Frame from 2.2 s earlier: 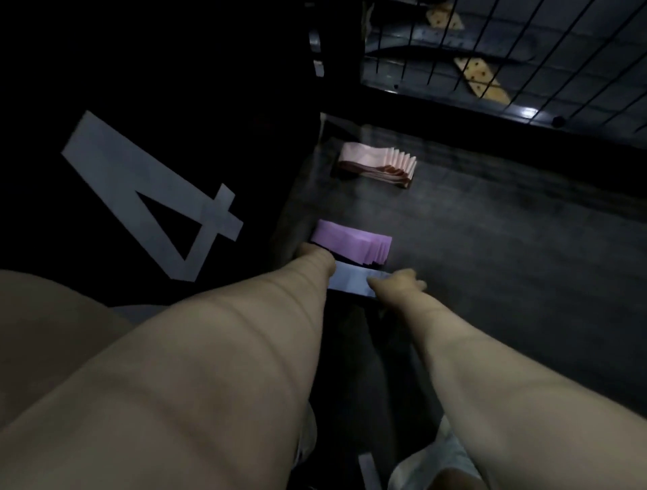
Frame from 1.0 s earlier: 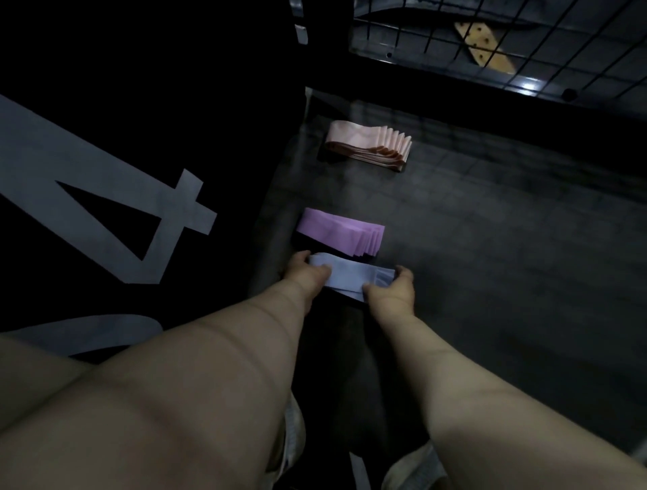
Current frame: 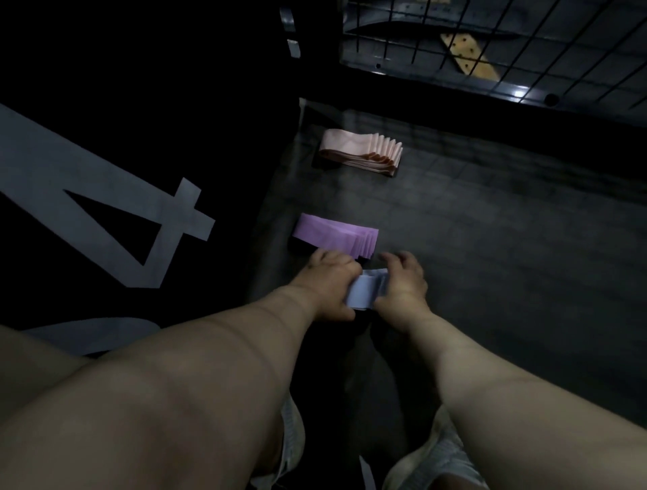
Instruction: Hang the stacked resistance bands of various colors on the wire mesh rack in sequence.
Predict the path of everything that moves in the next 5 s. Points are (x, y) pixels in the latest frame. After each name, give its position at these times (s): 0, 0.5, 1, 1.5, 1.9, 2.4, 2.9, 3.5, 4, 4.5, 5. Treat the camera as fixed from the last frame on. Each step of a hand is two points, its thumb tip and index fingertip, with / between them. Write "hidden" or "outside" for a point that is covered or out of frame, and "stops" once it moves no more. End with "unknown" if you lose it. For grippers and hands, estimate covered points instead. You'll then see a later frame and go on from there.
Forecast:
stack of light blue resistance bands: (362, 289) (405, 251) hidden hidden hidden hidden hidden hidden hidden hidden hidden
left hand: (356, 308)/(357, 274) (398, 282)/(404, 247) unknown
right hand: (372, 292)/(381, 254) (400, 289)/(398, 238) unknown

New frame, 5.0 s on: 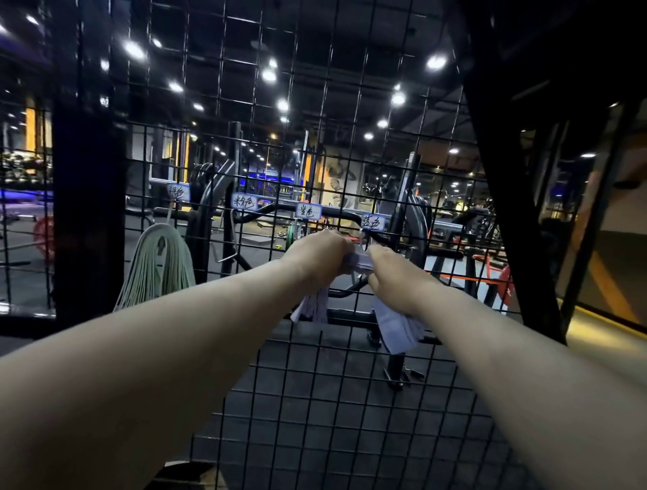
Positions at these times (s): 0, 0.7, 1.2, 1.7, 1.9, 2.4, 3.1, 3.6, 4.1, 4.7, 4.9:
stack of light blue resistance bands: (358, 268) (363, 274) (355, 273) (361, 279) (359, 312) (356, 311) (359, 312) (360, 313) (358, 316) (354, 306) (353, 298)
left hand: (353, 264)/(350, 265) (359, 270)/(351, 268) (355, 267)/(350, 267) (360, 272)/(349, 270) (351, 272)/(345, 276) (349, 269)/(353, 267) (349, 270)/(355, 254) (355, 266)/(350, 262) (357, 268)/(350, 261) (346, 301)/(342, 292) (347, 302)/(341, 298)
right hand: (371, 274)/(368, 270) (369, 287)/(365, 264) (382, 286)/(365, 256) (365, 282)/(365, 261) (362, 279)/(363, 261) (359, 275)/(357, 270) (354, 260)/(357, 266) (356, 268)/(353, 264) (363, 270)/(360, 265) (362, 293)/(374, 264) (353, 304)/(370, 267)

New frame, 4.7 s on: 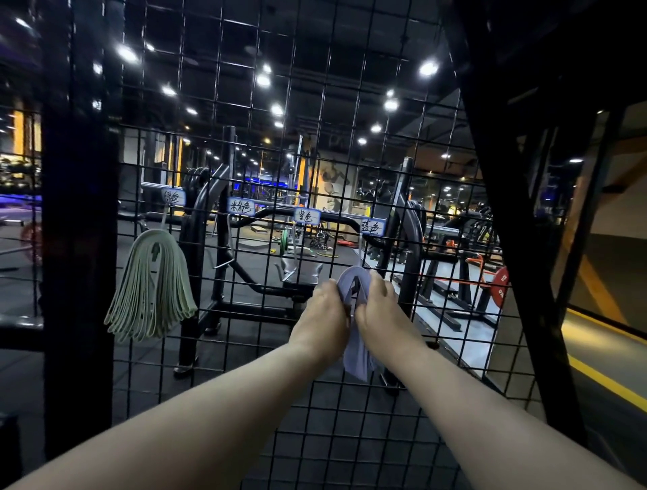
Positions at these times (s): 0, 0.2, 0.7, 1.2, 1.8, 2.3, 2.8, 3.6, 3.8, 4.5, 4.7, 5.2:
stack of light blue resistance bands: (354, 313) (353, 305) (350, 301) (351, 306) (352, 307) (348, 309) (340, 317) stops
left hand: (345, 307)/(342, 299) (346, 309)/(341, 305) (339, 328)/(335, 317) (342, 338)/(343, 325) (342, 336)/(336, 333) (341, 343)/(327, 334) (326, 388)/(309, 359) outside outside outside outside outside
right hand: (362, 299)/(373, 270) (353, 311)/(369, 273) (358, 324)/(369, 310) (350, 336)/(354, 330) (361, 349)/(364, 339) (348, 347)/(371, 331) (341, 395)/(378, 351) outside outside outside outside outside

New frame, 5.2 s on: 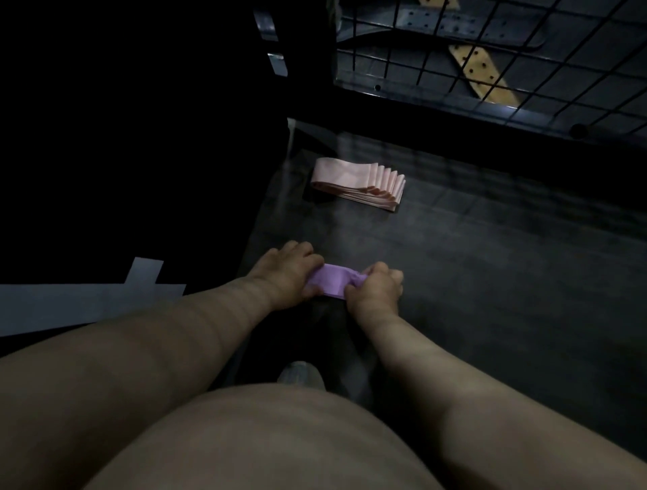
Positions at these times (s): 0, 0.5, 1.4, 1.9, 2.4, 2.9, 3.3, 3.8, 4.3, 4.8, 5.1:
left hand: (324, 284)/(324, 257) (308, 274)/(316, 263) (348, 229)/(350, 167) unknown
right hand: (353, 282)/(366, 273) (347, 290)/(350, 281) (537, 127)/(506, 103) unknown

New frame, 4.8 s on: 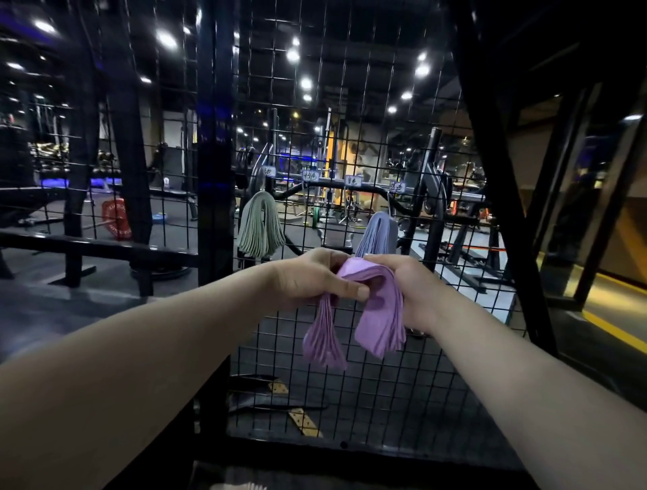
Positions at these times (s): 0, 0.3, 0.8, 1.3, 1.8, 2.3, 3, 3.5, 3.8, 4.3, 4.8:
stack of purple resistance bands: (359, 300) (343, 300) (334, 281) (327, 256) (332, 262) (331, 233) (333, 227) (331, 227) (330, 230) (329, 221) (302, 218)
left hand: (369, 298)/(369, 287) (364, 274)/(361, 277) (350, 257)/(344, 243) (345, 231)/(339, 222) (336, 228)/(335, 228) (320, 201)/(324, 200) (331, 196)/(327, 199) (327, 198)/(326, 201) (326, 200)/(322, 206) (319, 192)/(322, 195) (299, 191)/(297, 192)
right hand: (361, 259)/(345, 272) (352, 259)/(342, 272) (327, 268)/(336, 230) (347, 232)/(339, 227) (350, 236)/(345, 230) (352, 208)/(342, 202) (349, 208)/(342, 207) (346, 206)/(341, 204) (343, 212)/(337, 206) (343, 201)/(337, 200) (312, 198)/(308, 202)

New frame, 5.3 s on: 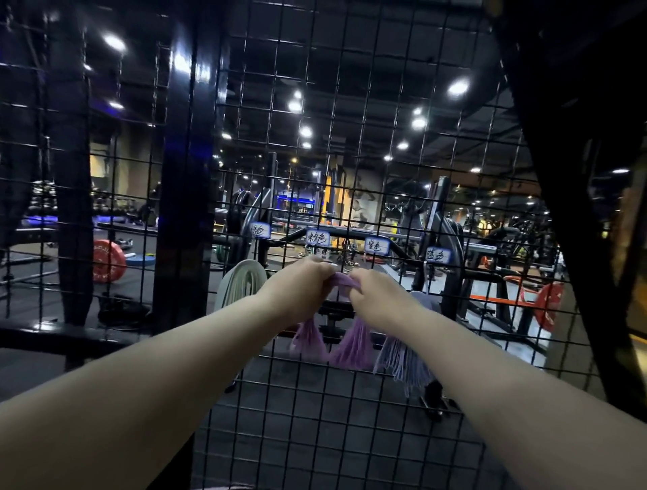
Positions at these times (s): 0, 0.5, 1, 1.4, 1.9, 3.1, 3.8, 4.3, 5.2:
stack of purple resistance bands: (339, 318) (353, 311) (357, 324) (350, 342) (353, 346) (355, 325) (355, 326) (357, 333) hidden
left hand: (338, 276)/(335, 284) (350, 276)/(352, 277) (355, 291)/(348, 296) (354, 292)/(355, 296) (351, 300)/(353, 300) (347, 357)/(351, 356) (350, 363)/(344, 366) (334, 385)/(325, 397) outside
right hand: (352, 286)/(348, 296) (382, 294)/(372, 282) (380, 300)/(371, 293) (376, 307)/(368, 300) (370, 308)/(364, 309) (353, 358)/(354, 358) (355, 367)/(356, 378) (346, 389)/(351, 410) outside

